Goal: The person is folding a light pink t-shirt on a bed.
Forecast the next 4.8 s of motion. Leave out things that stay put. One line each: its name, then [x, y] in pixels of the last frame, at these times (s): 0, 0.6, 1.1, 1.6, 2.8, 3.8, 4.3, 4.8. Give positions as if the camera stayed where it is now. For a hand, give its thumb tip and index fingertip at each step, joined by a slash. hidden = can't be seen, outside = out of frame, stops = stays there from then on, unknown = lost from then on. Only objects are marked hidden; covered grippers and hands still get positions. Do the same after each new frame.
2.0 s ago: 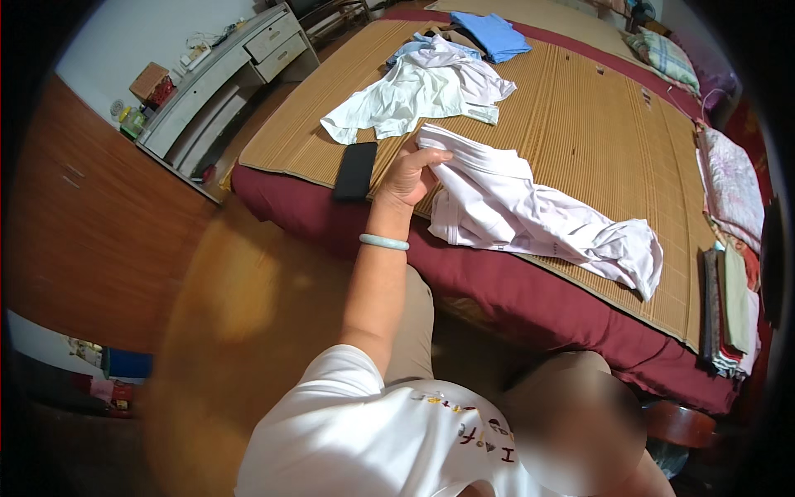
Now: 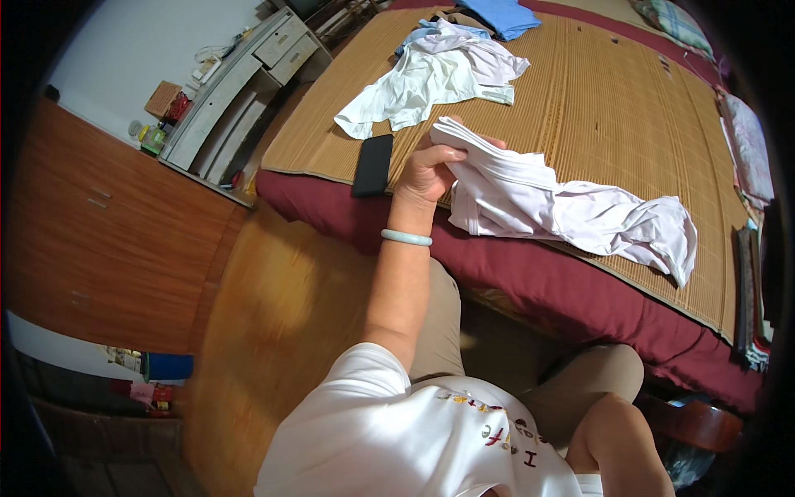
left hand: [455, 156]/[459, 129] [457, 153]/[462, 128] [530, 177]/[529, 170] [532, 177]/[533, 161] [459, 145]/[469, 125] [492, 148]/[477, 100] [502, 180]/[514, 123] [485, 160]/[494, 139]

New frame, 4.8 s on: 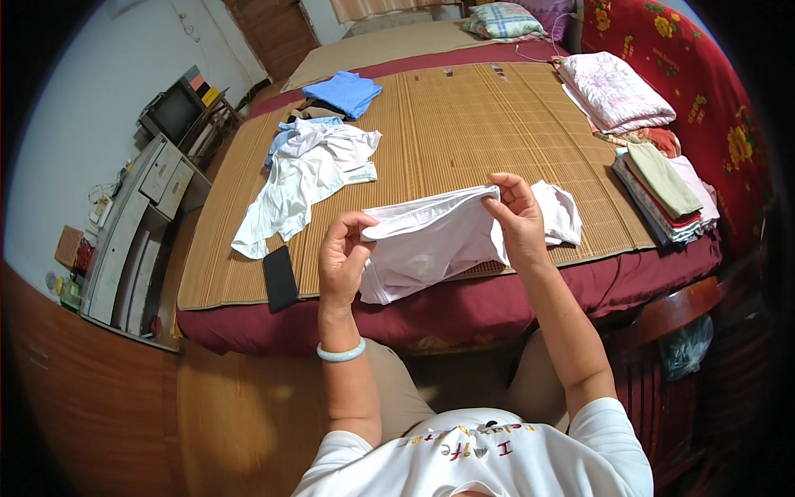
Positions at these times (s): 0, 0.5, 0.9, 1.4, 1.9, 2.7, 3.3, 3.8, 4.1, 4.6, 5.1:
light pink t-shirt: [450, 241] [451, 242] [450, 239] [450, 239] [447, 242] [461, 246] [426, 247] [469, 274] [452, 283] [432, 285] [414, 247]
left hand: [371, 240]/[372, 221] [380, 243]/[369, 236] [372, 239]/[365, 226] [380, 226]/[373, 218] [373, 229]/[359, 221] [388, 242]/[382, 231] [315, 223]/[306, 221] [303, 264]/[293, 254] [318, 291]/[312, 277] [316, 298]/[310, 288] [273, 236]/[268, 228]
right hand: [487, 200]/[491, 178] [487, 201]/[490, 179] [491, 194]/[494, 179] [490, 196]/[495, 184] [486, 202]/[493, 188] [464, 220]/[469, 208] [541, 217]/[537, 208] [647, 260]/[634, 262] [555, 213]/[551, 205] [486, 218]/[486, 209] [537, 196]/[543, 193]

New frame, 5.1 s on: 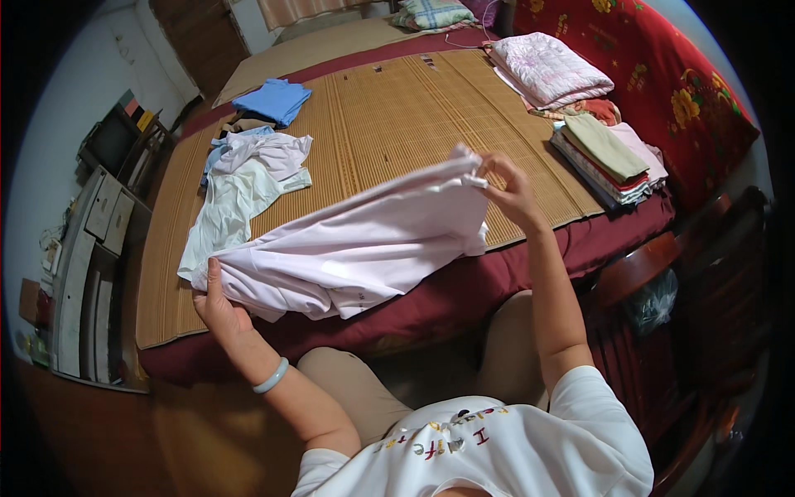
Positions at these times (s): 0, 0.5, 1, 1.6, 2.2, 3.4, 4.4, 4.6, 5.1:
light pink t-shirt: [354, 248] [356, 266] [355, 261] [359, 262] stops
right hand: [474, 179]/[479, 175] [474, 226]/[473, 227] [468, 181]/[468, 186] [470, 183]/[466, 173] [470, 208]/[473, 203] [474, 244]/[478, 234] [477, 259]/[479, 250] [495, 266]/[494, 261] [486, 290]/[488, 280]

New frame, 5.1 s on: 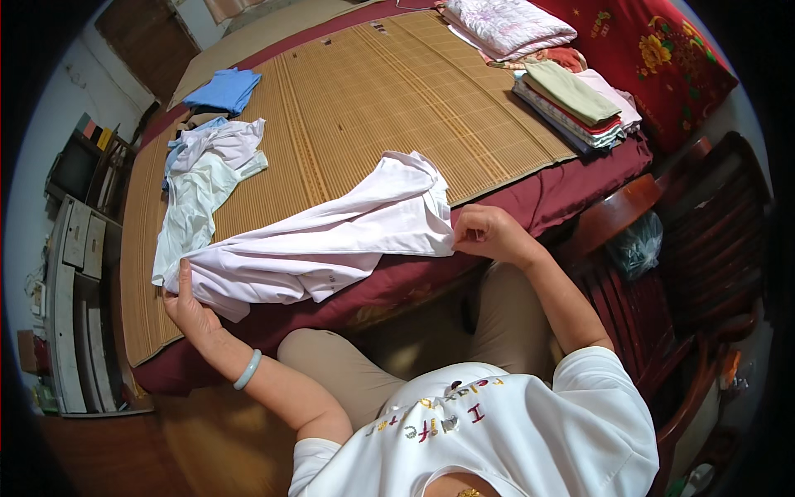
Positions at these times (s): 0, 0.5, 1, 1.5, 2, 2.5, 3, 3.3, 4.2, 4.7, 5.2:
light pink t-shirt: [320, 242] [318, 243] [317, 244] [322, 243] [320, 246] [318, 247] [320, 249] [319, 247] [318, 190] [305, 202] [297, 213]
left hand: [182, 262]/[176, 253] [184, 260]/[177, 251] [184, 260]/[178, 251] [184, 258]/[178, 252] [184, 258]/[178, 251] [184, 259]/[177, 251] [184, 259]/[177, 252] [183, 257]/[175, 251] [110, 224]/[101, 221] [65, 219]/[59, 214] [68, 244]/[62, 237]
right hand: [459, 248]/[460, 237] [443, 188]/[442, 177] [444, 166]/[441, 154] [462, 196]/[460, 188] [449, 227]/[443, 209] [455, 224]/[453, 215] [450, 272]/[448, 263] [448, 267]/[448, 259] [558, 68]/[550, 57] [533, 88]/[526, 94] [530, 89]/[520, 86]

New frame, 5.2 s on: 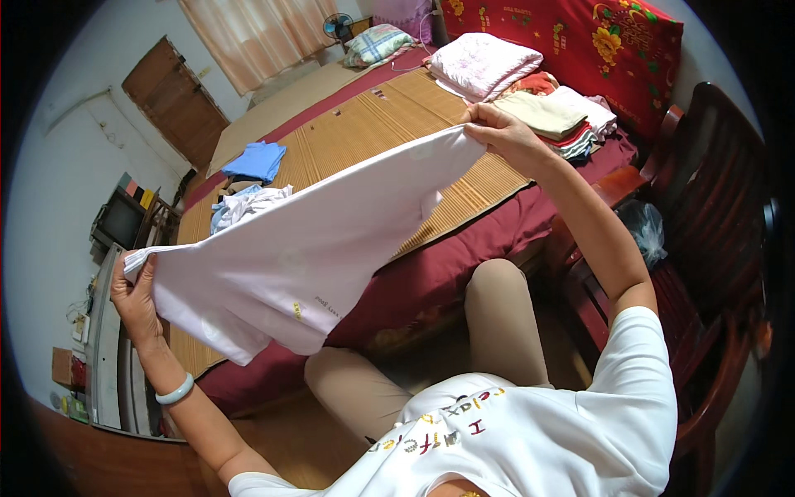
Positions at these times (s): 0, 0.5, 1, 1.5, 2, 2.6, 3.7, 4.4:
light pink t-shirt: [311, 242] [316, 233] [298, 198] [326, 253] [365, 290] [357, 265] [377, 236] [375, 236]
left hand: [146, 257]/[141, 252] [142, 263]/[136, 260] [123, 248]/[121, 245] [206, 309]/[203, 301] [194, 300]/[185, 297] [231, 264]/[236, 254] [304, 266]/[295, 247] [284, 315]/[288, 308]
right hand: [465, 126]/[461, 126] [468, 114]/[457, 102] [455, 108]/[451, 103] [453, 126]/[451, 123] [489, 131]/[487, 130] [488, 139]/[489, 141] [473, 154]/[475, 154] [496, 198]/[499, 196]

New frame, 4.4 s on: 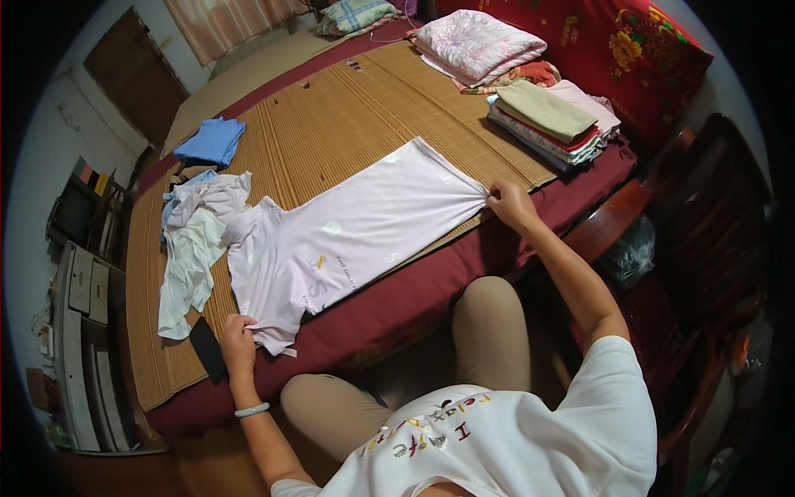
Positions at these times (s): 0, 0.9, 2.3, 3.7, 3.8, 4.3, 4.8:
left hand: [248, 331]/[251, 323] [274, 345]/[268, 330] [246, 349]/[244, 343] [261, 312]/[260, 311] [263, 317]/[262, 315] [301, 315]/[296, 308] [361, 311]/[353, 301]
right hand: [489, 198]/[492, 196] [487, 197]/[485, 185] [510, 176]/[509, 175] [462, 150]/[455, 141] [465, 152]/[459, 142] [473, 189]/[476, 184] [473, 180]/[476, 174]

